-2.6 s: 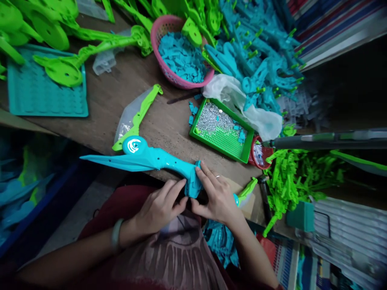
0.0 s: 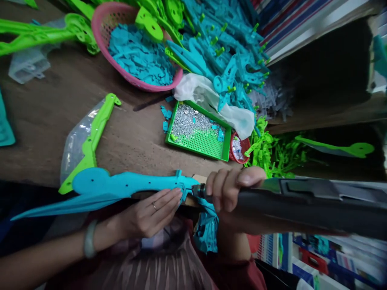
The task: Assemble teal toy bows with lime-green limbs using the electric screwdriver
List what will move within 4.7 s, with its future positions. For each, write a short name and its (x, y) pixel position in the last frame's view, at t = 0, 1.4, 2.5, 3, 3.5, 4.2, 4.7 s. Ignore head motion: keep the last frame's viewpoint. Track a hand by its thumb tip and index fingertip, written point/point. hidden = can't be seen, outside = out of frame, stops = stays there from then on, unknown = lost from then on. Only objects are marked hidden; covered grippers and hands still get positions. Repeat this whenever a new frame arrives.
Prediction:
teal toy bow with lime-green limbs: (179, 184) (183, 186) (181, 183) (181, 179) (179, 183) (174, 182) (172, 181)
grey electric screwdriver: (296, 203) outside (303, 153) (260, 125) (277, 132) (217, 188) (221, 203)
left hand: (171, 216)/(180, 205) (201, 215)/(205, 214) (175, 205)/(186, 184) (175, 206)/(186, 189) (174, 210)/(181, 196) (173, 212)/(180, 207) (170, 211)/(179, 207)
right hand: (278, 190)/(246, 189) outside/(299, 273) (252, 145)/(263, 136) (236, 119)/(241, 115) (248, 123)/(253, 121) (197, 205)/(189, 179) (191, 215)/(191, 204)

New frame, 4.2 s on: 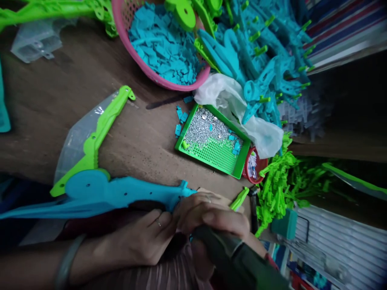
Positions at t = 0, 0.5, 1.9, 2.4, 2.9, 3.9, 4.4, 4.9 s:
teal toy bow with lime-green limbs: (177, 196) (174, 195) (190, 195) (189, 198) (187, 200) (187, 200) (187, 200) (189, 198)
grey electric screwdriver: (242, 259) (236, 263) hidden outside outside (379, 272) stops
left hand: (170, 232)/(178, 226) (167, 232)/(178, 225) (173, 226)/(187, 214) (173, 228)/(187, 216) (165, 230)/(178, 229) (189, 264)/(189, 257) outside (215, 235)/(214, 234)
right hand: (205, 266)/(202, 234) (193, 268)/(194, 242) unknown

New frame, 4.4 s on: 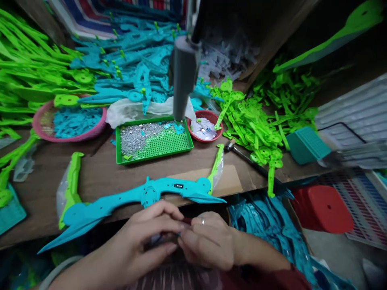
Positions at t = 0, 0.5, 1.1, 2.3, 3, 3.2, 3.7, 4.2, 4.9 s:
teal toy bow with lime-green limbs: (149, 192) (150, 190) (155, 185) (158, 192) (156, 192) (157, 193) (158, 196) (158, 193) (155, 192)
small teal cover plate: hidden hidden (186, 192) (176, 183) (173, 182) (176, 183) (181, 185) stops
left hand: (173, 239)/(183, 237) (184, 204)/(189, 204) (180, 194)/(174, 188) (165, 191)/(176, 189) (175, 182)/(170, 183) (176, 183)/(172, 186) (179, 182)/(176, 186) (181, 180)/(175, 189) (178, 179)/(173, 187)
right hand: (178, 245)/(176, 238) (203, 204)/(203, 188) (192, 204)/(191, 191) (215, 177)/(214, 172) (211, 181)/(209, 175) (211, 181)/(209, 176) (209, 182)/(206, 177) stops

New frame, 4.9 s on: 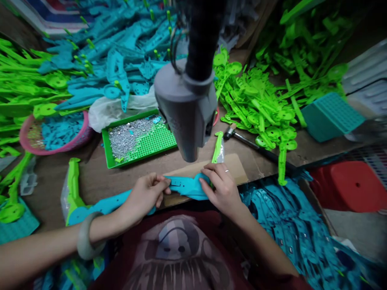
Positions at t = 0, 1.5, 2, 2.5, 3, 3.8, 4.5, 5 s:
teal toy bow with lime-green limbs: (148, 195) (142, 194) (143, 196) (143, 196) (152, 197) (157, 195) (157, 195) (158, 199)
grey electric screwdriver: (186, 109) (168, 72) (195, 62) (164, 82) (164, 84) (197, 164) (173, 100) (165, 79)
left hand: (171, 178)/(167, 187) (172, 202)/(178, 187) (162, 147)/(163, 135) (161, 174)/(161, 161) (178, 209)/(179, 189) (192, 209)/(185, 191) (184, 211)/(189, 200) (199, 199)/(200, 186)
right hand: (203, 178)/(200, 173) (127, 109)/(129, 94) (141, 94)/(144, 72) (123, 105)/(129, 90) (123, 109)/(135, 99) (136, 191)/(126, 165) unknown

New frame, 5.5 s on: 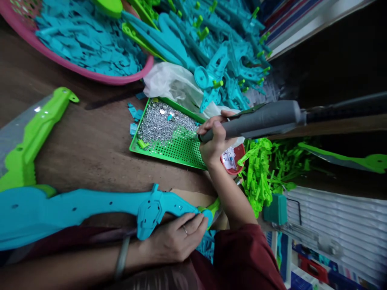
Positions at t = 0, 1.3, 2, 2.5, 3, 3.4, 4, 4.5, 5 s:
teal toy bow with lime-green limbs: (151, 209) (151, 208) (147, 212) (136, 210) (135, 211) (137, 210) (138, 210) (148, 211) (146, 231)
grey electric screwdriver: (254, 122) (249, 284) (252, 116) outside outside (284, 137) (260, 119) hidden (271, 126)
left hand: (199, 240)/(207, 226) (200, 248)/(197, 242) (197, 249)/(195, 242) (191, 251)/(190, 242) (191, 251)/(190, 242) (191, 251)/(187, 242) (192, 250)/(191, 240) (195, 232)/(195, 208) (180, 188)/(190, 178)
right hand: (218, 119)/(225, 114) (183, 232)/(176, 227) (209, 116)/(215, 108) (262, 260)/(272, 233) (231, 256)/(240, 237) (243, 138)/(248, 126) (224, 118)/(229, 111) unknown

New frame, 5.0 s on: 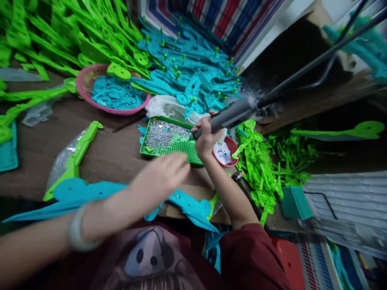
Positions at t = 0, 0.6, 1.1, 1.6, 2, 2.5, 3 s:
teal toy bow with lime-green limbs: (154, 201) (154, 198) (153, 200) (153, 201) (153, 204) (150, 197) (152, 193)
grey electric screwdriver: (229, 116) (215, 116) (254, 197) (246, 204) (224, 116) (243, 118) hidden
left hand: (176, 170)/(183, 165) (198, 227)/(205, 217) (192, 228)/(198, 225) (192, 226)/(199, 226) (200, 227)/(208, 221) (200, 222)/(207, 214) (199, 220)/(209, 213)
right hand: (205, 117)/(211, 113) (193, 118)/(199, 115) (217, 206)/(226, 177) (201, 193)/(195, 185) (198, 118)/(203, 113) (216, 122)/(222, 117) unknown

